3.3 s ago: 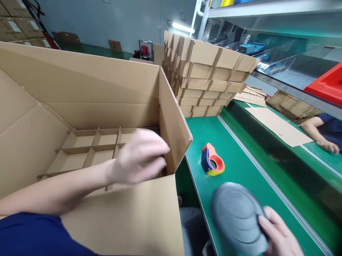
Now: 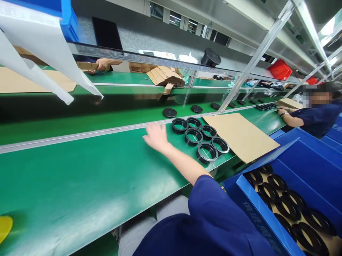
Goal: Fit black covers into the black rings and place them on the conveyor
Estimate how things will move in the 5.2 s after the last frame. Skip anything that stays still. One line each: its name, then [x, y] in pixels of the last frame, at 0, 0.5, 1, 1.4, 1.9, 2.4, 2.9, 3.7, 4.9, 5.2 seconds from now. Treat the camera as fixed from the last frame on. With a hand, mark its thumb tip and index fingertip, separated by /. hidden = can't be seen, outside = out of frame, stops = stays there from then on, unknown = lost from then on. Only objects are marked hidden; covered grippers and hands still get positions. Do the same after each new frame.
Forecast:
black round vent cover: [170, 112] [170, 112] [166, 111] [134, 117] [138, 150] [152, 148] [149, 148] [137, 153] [152, 140] [151, 146]
black plastic ring: [180, 126] [151, 136] [148, 138] [151, 136] [151, 136] [151, 136] [151, 136] [151, 136] [155, 146] [154, 152]
right hand: [144, 137]/[148, 130] [144, 148]/[144, 145] [170, 109]/[172, 111] [139, 121]/[147, 126] [154, 144]/[146, 141] [162, 138]/[148, 146] [164, 137]/[148, 141] [141, 173]/[134, 157] [171, 126]/[164, 124] [169, 127]/[160, 131]

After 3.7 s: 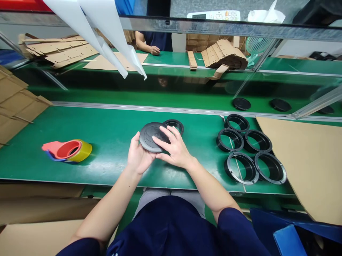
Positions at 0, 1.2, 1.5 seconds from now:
black round vent cover: [154, 137] [176, 128] [173, 133]
black plastic ring: [173, 129] [177, 135] [174, 140]
left hand: [141, 132]/[155, 128] [180, 127]/[180, 117] [174, 147]/[177, 123]
right hand: [153, 157]/[153, 140] [201, 118]/[195, 114] [198, 119]/[189, 120]

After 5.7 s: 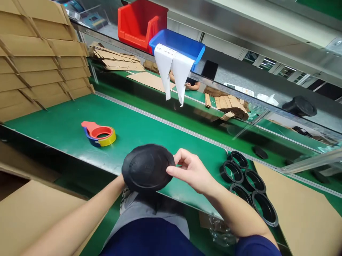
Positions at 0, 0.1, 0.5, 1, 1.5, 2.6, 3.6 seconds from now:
black round vent cover: [148, 168] [152, 161] [162, 156] [184, 160] [200, 154] [233, 148] [187, 154]
black plastic ring: [232, 173] [232, 173] [232, 173] [232, 173] [232, 173] [202, 144] [185, 161]
right hand: [166, 170]/[177, 167] [167, 163]/[176, 164] [174, 158]/[168, 164] [189, 154]/[181, 156] [215, 148]/[198, 148] [211, 151]/[233, 141] [195, 149]/[198, 139]

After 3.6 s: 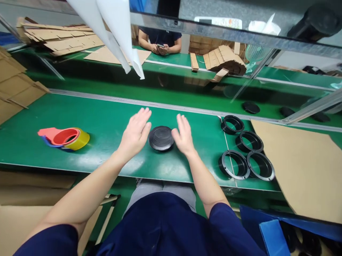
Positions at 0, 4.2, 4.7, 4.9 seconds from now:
black round vent cover: [251, 107] [251, 107] [237, 102] [234, 96]
right hand: [171, 129]/[177, 115] [207, 97]/[206, 100] [243, 100]/[245, 102] [240, 91]/[240, 93]

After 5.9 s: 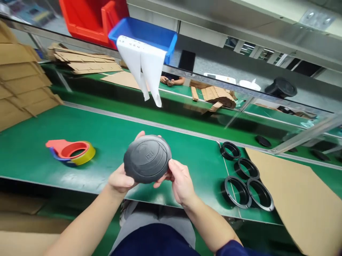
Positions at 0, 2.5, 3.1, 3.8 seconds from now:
black round vent cover: [148, 159] [229, 143] [170, 156] [180, 154]
black plastic ring: [230, 151] [189, 141] [166, 162] [171, 161]
left hand: [135, 180]/[142, 134] [201, 144]/[199, 140] [151, 154]/[147, 148] [181, 163]/[180, 147]
right hand: [170, 160]/[161, 174] [199, 148]/[222, 135] [159, 171]/[168, 147] [207, 144]/[198, 139]

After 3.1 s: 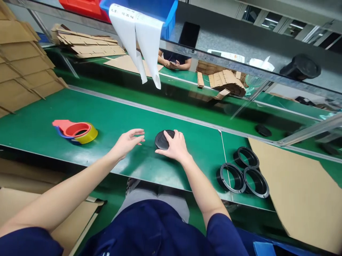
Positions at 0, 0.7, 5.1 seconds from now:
black round vent cover: [165, 139] [172, 139] hidden
black plastic ring: [164, 146] [173, 145] hidden
left hand: [146, 136]/[144, 131] [177, 147]/[177, 133] unknown
right hand: [155, 153]/[165, 132] [205, 130]/[196, 126] outside

